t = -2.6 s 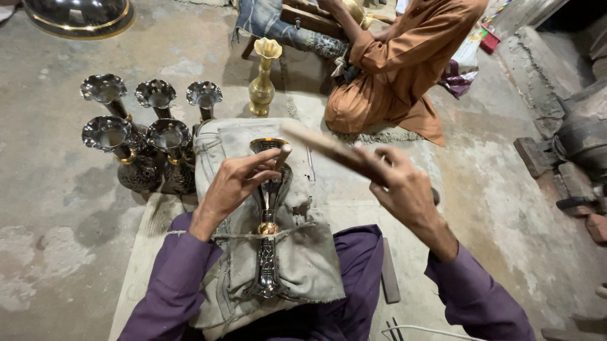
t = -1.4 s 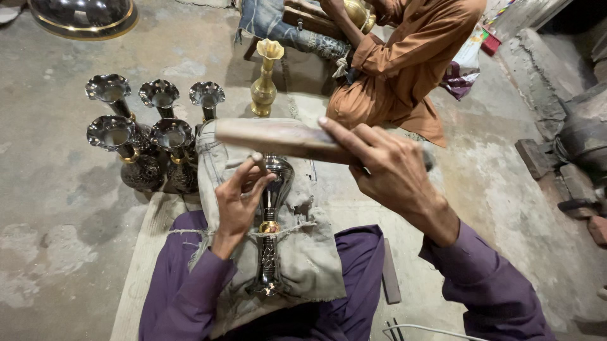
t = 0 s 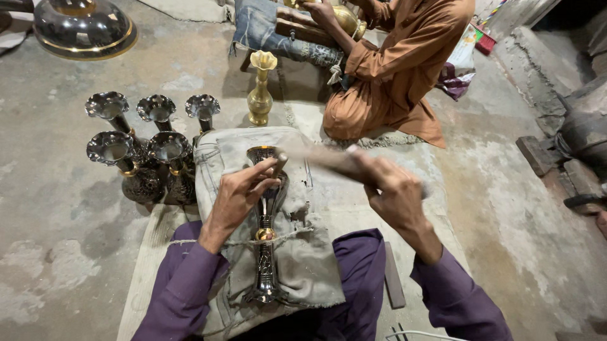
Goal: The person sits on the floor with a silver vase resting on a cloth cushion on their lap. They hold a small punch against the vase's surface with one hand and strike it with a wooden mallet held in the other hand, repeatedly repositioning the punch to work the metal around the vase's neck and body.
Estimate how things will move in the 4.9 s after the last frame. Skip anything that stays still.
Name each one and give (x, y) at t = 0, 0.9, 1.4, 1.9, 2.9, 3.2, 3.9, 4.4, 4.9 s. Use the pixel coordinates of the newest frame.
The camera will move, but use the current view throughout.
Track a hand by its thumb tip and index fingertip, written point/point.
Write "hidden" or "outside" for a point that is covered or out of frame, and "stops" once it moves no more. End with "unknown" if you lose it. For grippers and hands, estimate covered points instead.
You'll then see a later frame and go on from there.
wooden mallet stick: (351, 168) (351, 182) (348, 187) (267, 310) (356, 214) (349, 197) (356, 201) (366, 200) (366, 201)
small metal punch: (278, 166) (287, 177) (280, 177) (239, 233) (291, 149) (308, 163) (314, 167) stops
left hand: (274, 182)/(278, 158) (279, 189)/(285, 169) (273, 187)/(277, 166) (257, 244)/(239, 226) (290, 168)/(293, 142) (294, 172)/(312, 154) (297, 180)/(315, 162) stops
right hand: (365, 178)/(363, 148) (362, 193)/(360, 167) (362, 204)/(355, 174) (293, 305)/(279, 287) (315, 245)/(324, 240) (343, 223)/(352, 199) (358, 229)/(369, 195) stops

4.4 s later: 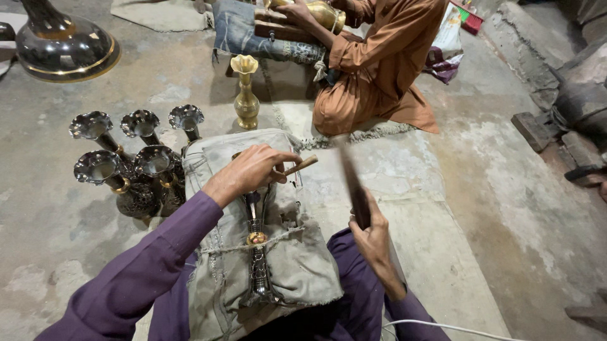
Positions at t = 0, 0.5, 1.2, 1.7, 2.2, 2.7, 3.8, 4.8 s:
wooden mallet stick: (357, 192) (358, 194) (345, 196) (350, 200) (364, 196) (329, 210) (356, 206) (346, 209)
small metal punch: (299, 168) (298, 169) (296, 171) (296, 173) (292, 174) (267, 144) (296, 183) (290, 184)
left hand: (284, 180)/(301, 160) (286, 182)/(300, 162) (284, 183)/(299, 162) (282, 184)/(296, 166) (280, 184)/(294, 165) (267, 165)/(268, 135) (278, 190)/(299, 175) (272, 187)/(293, 177)
right hand: (354, 220)/(366, 185) (352, 223)/(364, 188) (354, 227)/(359, 191) (356, 232)/(365, 194) (358, 223)/(372, 189) (339, 238)/(339, 198) (345, 232)/(352, 217) (347, 233)/(353, 218)

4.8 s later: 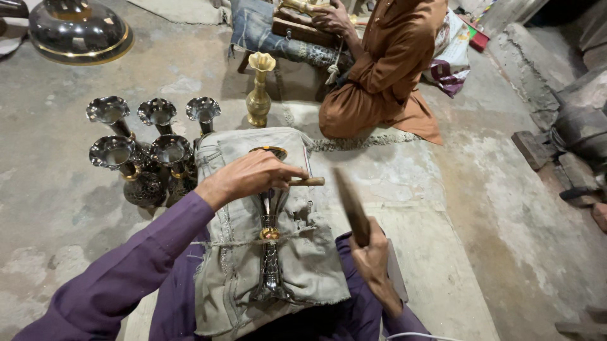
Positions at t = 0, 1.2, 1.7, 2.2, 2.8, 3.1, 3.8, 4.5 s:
wooden mallet stick: (354, 211) (374, 217) (335, 211) (371, 171) (363, 151) (358, 134) (346, 132) (351, 138)
small metal punch: (304, 182) (292, 152) (308, 163) (306, 163) (286, 149) (274, 151) (259, 157) (271, 155)
left hand: (287, 184)/(308, 175) (288, 170)/(291, 146) (293, 176)/(310, 155) (293, 177)/(308, 156) (285, 167)/(285, 143) (279, 167)/(273, 144) (270, 170)/(256, 152) (276, 167)/(271, 148)
right hand: (353, 234)/(361, 220) (329, 239)/(337, 223) (344, 234)/(346, 203) (376, 198)/(385, 163) (382, 171)/(365, 134) (376, 143)/(348, 110) (368, 138)/(331, 108) (370, 151)/(339, 114)

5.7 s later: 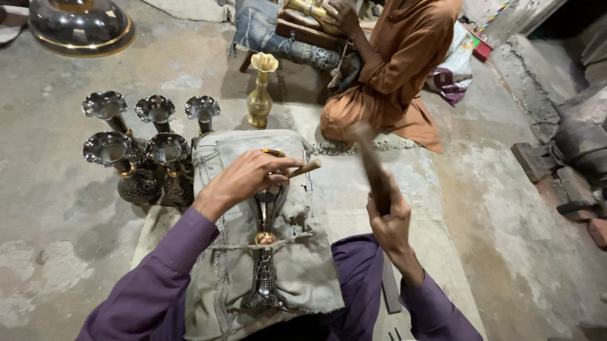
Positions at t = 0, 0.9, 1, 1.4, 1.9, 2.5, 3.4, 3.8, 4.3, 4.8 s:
wooden mallet stick: (375, 174) (352, 137) (347, 130) (332, 128) (344, 140) (323, 125) (347, 144) (351, 187) (352, 191) (355, 168)
small metal punch: (303, 170) (273, 155) (269, 154) (259, 160) (256, 168) (246, 162) (265, 154) (294, 166) (298, 180) (279, 159)
left hand: (288, 182)/(304, 160) (276, 171)/(274, 148) (273, 173)/(266, 148) (268, 175)/(258, 154) (267, 178)/(254, 158) (262, 172)/(244, 156) (272, 171)/(266, 147) (284, 182)/(296, 158) (283, 189)/(298, 170) (275, 176)/(278, 150)
right hand: (372, 196)/(390, 167) (377, 161)/(363, 120) (371, 159)/(355, 113) (358, 136)/(323, 101) (354, 136)/(315, 117) (338, 125)/(301, 96) (369, 158)/(336, 120) (366, 200)/(347, 169) (364, 203)/(364, 180) (371, 181)/(364, 154)

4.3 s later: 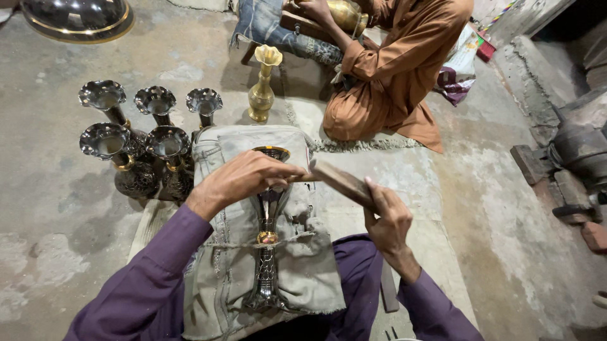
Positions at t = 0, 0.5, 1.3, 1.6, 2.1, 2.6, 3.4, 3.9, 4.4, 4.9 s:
wooden mallet stick: (355, 190) (360, 168) (353, 136) (334, 115) (317, 109) (327, 119) (366, 177) (370, 193) (348, 187) (354, 133)
small metal punch: (302, 178) (284, 156) (270, 152) (260, 152) (251, 155) (238, 156) (298, 173) (301, 177) (296, 173) (271, 163)
left hand: (286, 187)/(302, 168) (279, 173)/(283, 147) (273, 170)/(270, 144) (269, 168)/(259, 146) (266, 169)/(250, 151) (255, 166)/(241, 149) (284, 186)/(303, 163) (285, 190)/(302, 166) (280, 187)/(294, 163) (270, 179)/(271, 152)
right hand: (366, 203)/(369, 180) (375, 181)/(370, 153) (376, 147)/(345, 112) (362, 128)/(325, 88) (323, 130)/(306, 81) (360, 138)/(323, 94) (350, 219)/(364, 206) (358, 218)/(374, 203) (367, 210)/(377, 190) (371, 177)/(368, 135)

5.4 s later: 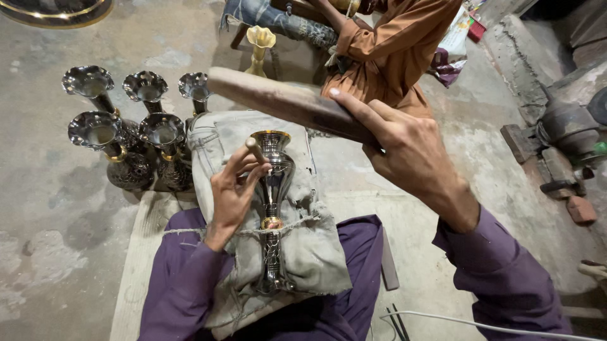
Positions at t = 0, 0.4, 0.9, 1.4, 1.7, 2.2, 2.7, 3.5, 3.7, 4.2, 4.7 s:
wooden mallet stick: (322, 115) (320, 130) (343, 168) (365, 182) (377, 192) (347, 198) (352, 200) (377, 169) (367, 165) (354, 148) (328, 137)
small metal punch: (257, 153) (248, 157) (298, 158) (301, 166) (303, 171) (298, 179) (304, 186) (284, 164) (280, 165) (268, 159) (250, 160)
left hand: (265, 167)/(255, 141) (262, 169)/(249, 149) (285, 173)/(297, 153) (284, 179)/(301, 157) (286, 181)/(303, 161) (285, 182)/(307, 172) (279, 181)/(307, 176) (272, 177)/(282, 155) (271, 177)/(280, 156) (265, 172)/(269, 148) (257, 170)/(251, 150)
right hand: (362, 128)/(338, 96) (359, 133)/(322, 104) (359, 196)/(358, 164) (367, 208)/(377, 186) (366, 210)/(374, 191) (361, 216)/(372, 201) (364, 211)/(372, 197) (385, 188)/(398, 156) (384, 176)/(374, 151) (373, 151)/(353, 124) (349, 136)/(316, 111)

